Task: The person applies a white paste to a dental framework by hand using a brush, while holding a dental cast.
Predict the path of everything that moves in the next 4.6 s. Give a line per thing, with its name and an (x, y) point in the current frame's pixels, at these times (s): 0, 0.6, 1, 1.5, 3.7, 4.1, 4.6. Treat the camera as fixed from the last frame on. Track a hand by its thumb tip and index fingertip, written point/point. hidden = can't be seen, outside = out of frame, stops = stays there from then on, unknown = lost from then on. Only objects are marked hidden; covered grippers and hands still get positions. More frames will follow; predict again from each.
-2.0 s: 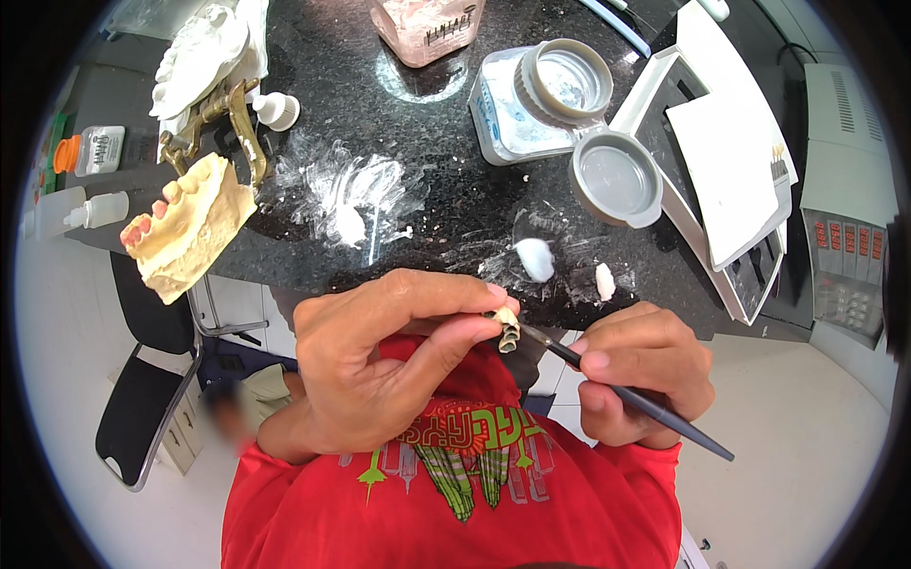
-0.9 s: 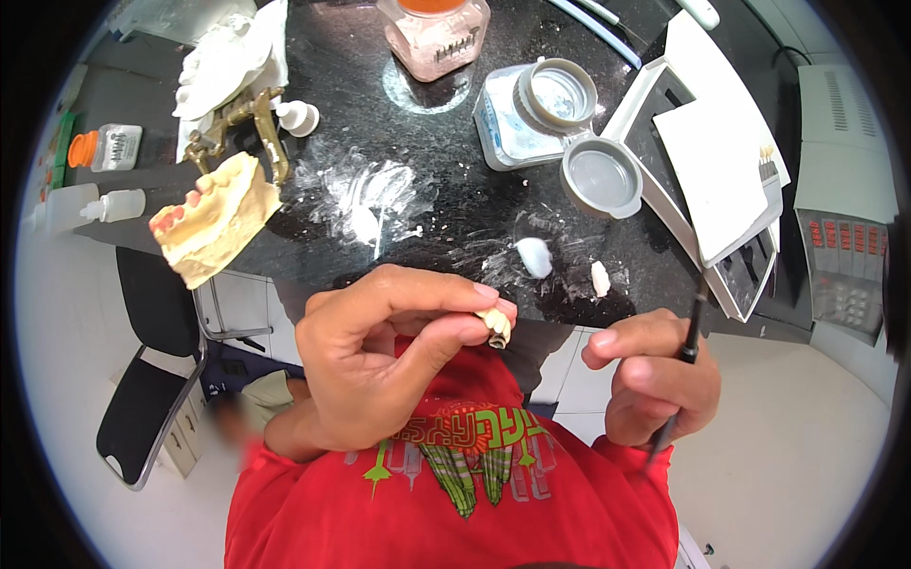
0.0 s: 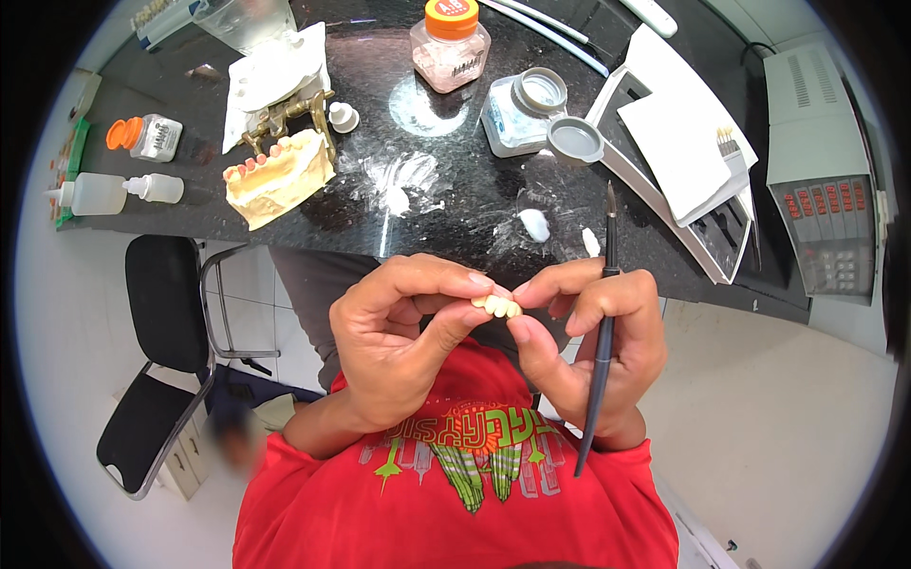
dental bridge framework: (497, 306) (508, 290) (511, 288) (446, 296) (453, 315) (528, 275) (531, 275)
dark-handled brush: (605, 334) (612, 324) (613, 331) (755, 274) (709, 309) (675, 319) (669, 322)
left hand: (477, 312)/(467, 276) (504, 317)/(478, 245) (507, 315)/(483, 243) (447, 320)/(430, 260) (440, 333)/(448, 288) (511, 296)/(532, 243) (514, 296)/(530, 245)
right hand: (507, 319)/(570, 316) (524, 306)/(577, 312) (527, 310)/(569, 315) (745, 268)/(771, 222) (697, 286)/(700, 271) (645, 304)/(659, 293) (636, 309)/(649, 298)

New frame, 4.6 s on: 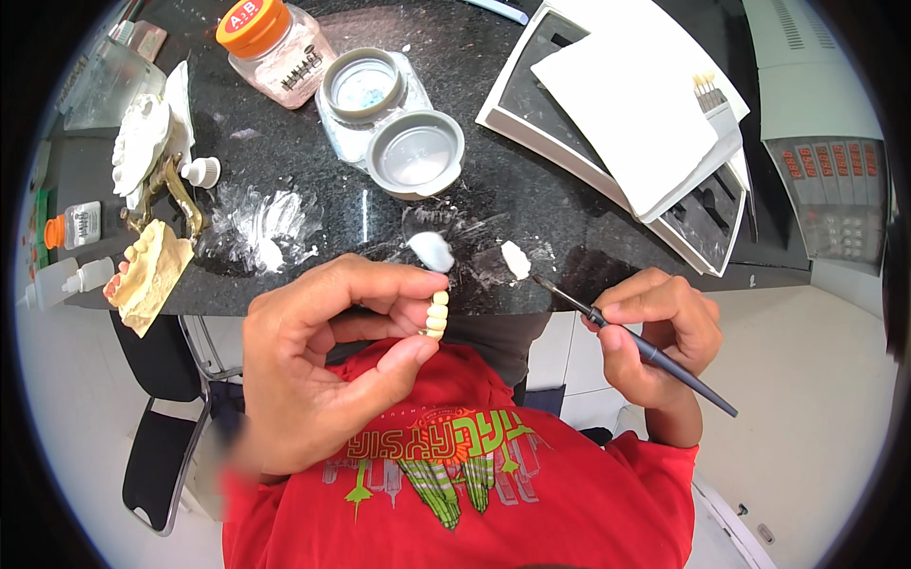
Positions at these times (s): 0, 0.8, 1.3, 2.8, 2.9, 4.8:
dark-handled brush: (636, 341) (715, 283) (758, 306) (583, 370) (582, 370) (573, 375)
left hand: (419, 342)/(430, 278) (416, 336)/(428, 282) (418, 336)/(431, 281) (423, 348)/(442, 289) (424, 348)/(443, 290) (424, 347)/(449, 291)
right hand: (595, 324)/(610, 313) (677, 238)/(693, 214) (741, 258)/(735, 252) (545, 379)/(561, 365) (543, 381)/(563, 366) (532, 376)/(552, 362)

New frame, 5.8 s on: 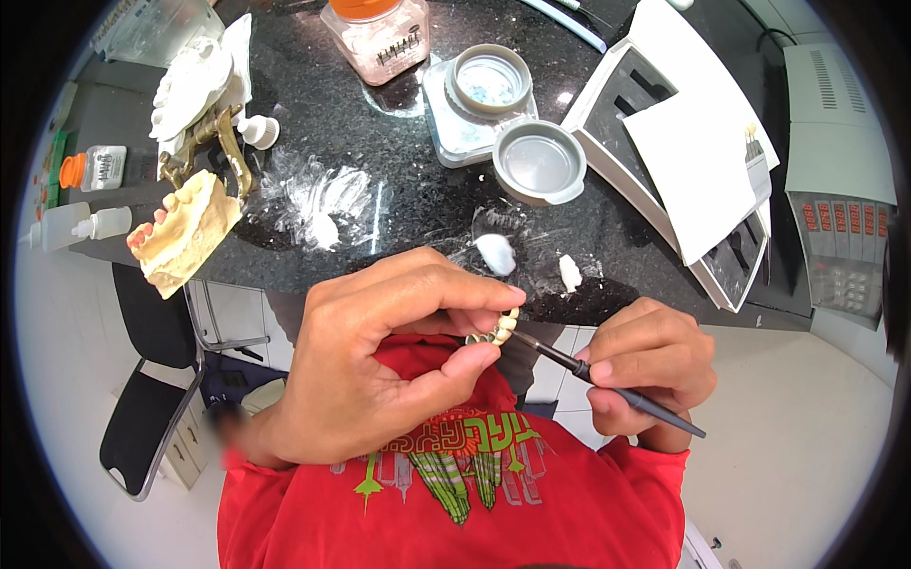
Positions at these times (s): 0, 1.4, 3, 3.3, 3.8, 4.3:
dental bridge framework: (503, 327) (402, 281) (468, 303) (468, 304) (470, 306) hidden
dark-handled brush: (609, 383) outside (466, 14) stops
silver craft knife: (568, 3) (568, 3) (579, 382) stops
left hand: (475, 351)/(507, 295) (394, 310)/(393, 252) (442, 324)/(474, 275) stops
right hand: (570, 384)/(595, 369) (538, 11)/outside (547, 364)/(569, 359) stops

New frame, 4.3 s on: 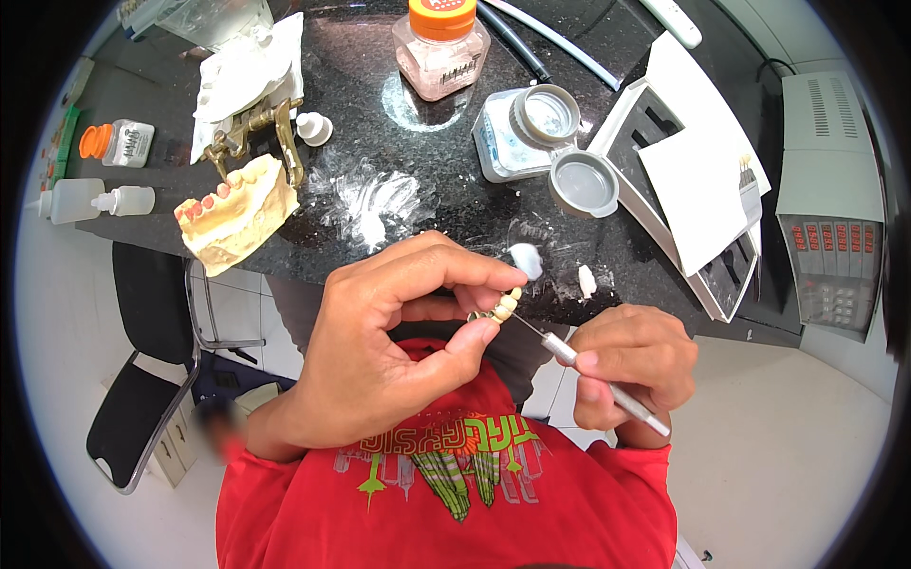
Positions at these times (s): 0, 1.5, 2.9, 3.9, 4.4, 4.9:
dental bridge framework: hidden (505, 306) (516, 333) (500, 300) stops
silver craft knife: (595, 374) (585, 373) (621, 346) (592, 365) (588, 365) (583, 366)
right hand: (565, 360)/(585, 353) (558, 367)/(576, 355) (627, 358)/(629, 326) (566, 358)/(589, 349) (562, 359)/(585, 350) (555, 359)/(579, 350)

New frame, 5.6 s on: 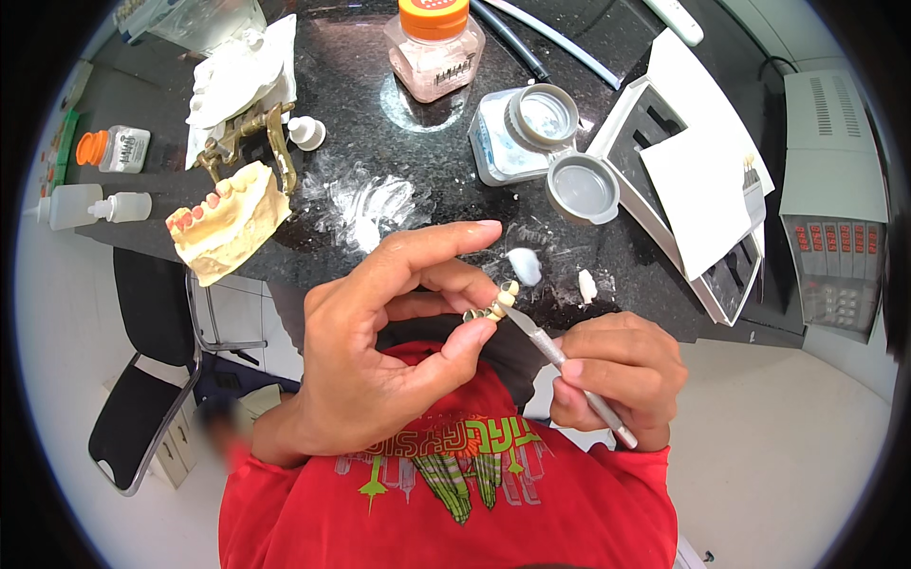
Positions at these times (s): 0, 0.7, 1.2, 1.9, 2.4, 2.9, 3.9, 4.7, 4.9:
dental bridge framework: (498, 304) (498, 303) (498, 312) (502, 289) (506, 298) (533, 313) (537, 316) stops
dark-handled brush: (514, 47) (514, 47) (514, 47) (503, 29) (824, 122) (667, 373) (657, 380) (627, 387) (626, 386)
silver craft knife: (574, 374) (568, 373) (801, 348) (736, 232) (686, 174) stops
left hand: (474, 325)/(478, 223) (475, 325)/(478, 221) (483, 336)/(487, 249) (480, 310)/(479, 232) (475, 313)/(472, 233) (514, 327)/(507, 252) (516, 333)/(506, 250) (521, 340)/(515, 252) (525, 341)/(516, 251)
right hand: (542, 368)/(568, 361) (545, 369)/(567, 364) (784, 342)/(785, 302) (547, 56)/(553, 30) (782, 81)/(767, 56) (621, 344)/(639, 339) (610, 373)/(637, 357) (576, 379)/(606, 363) (576, 379)/(605, 362)

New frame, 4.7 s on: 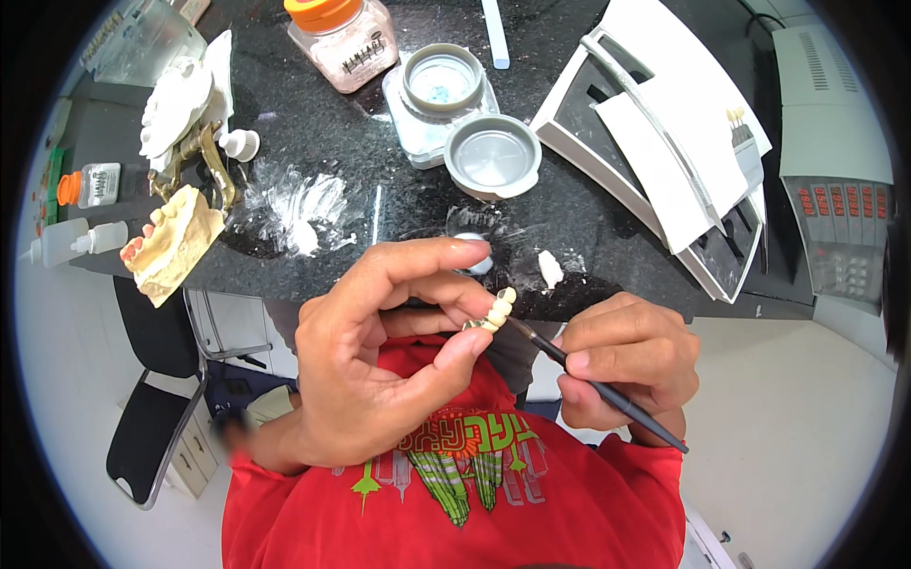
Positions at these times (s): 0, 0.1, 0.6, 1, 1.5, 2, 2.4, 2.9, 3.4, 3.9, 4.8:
dark-handled brush: (599, 384) (599, 383) (600, 382) (599, 384) (599, 383) (600, 384) (600, 383) (601, 383) (600, 383) (600, 384) (642, 358)
right hand: (545, 375)/(573, 357) (545, 375)/(572, 356) (546, 373)/(574, 355) (542, 376)/(569, 359) (545, 372)/(570, 357) (545, 374)/(570, 359) (545, 375)/(571, 357) (544, 376)/(572, 360) (543, 375)/(571, 359) (542, 377)/(567, 360) (595, 330)/(609, 318)

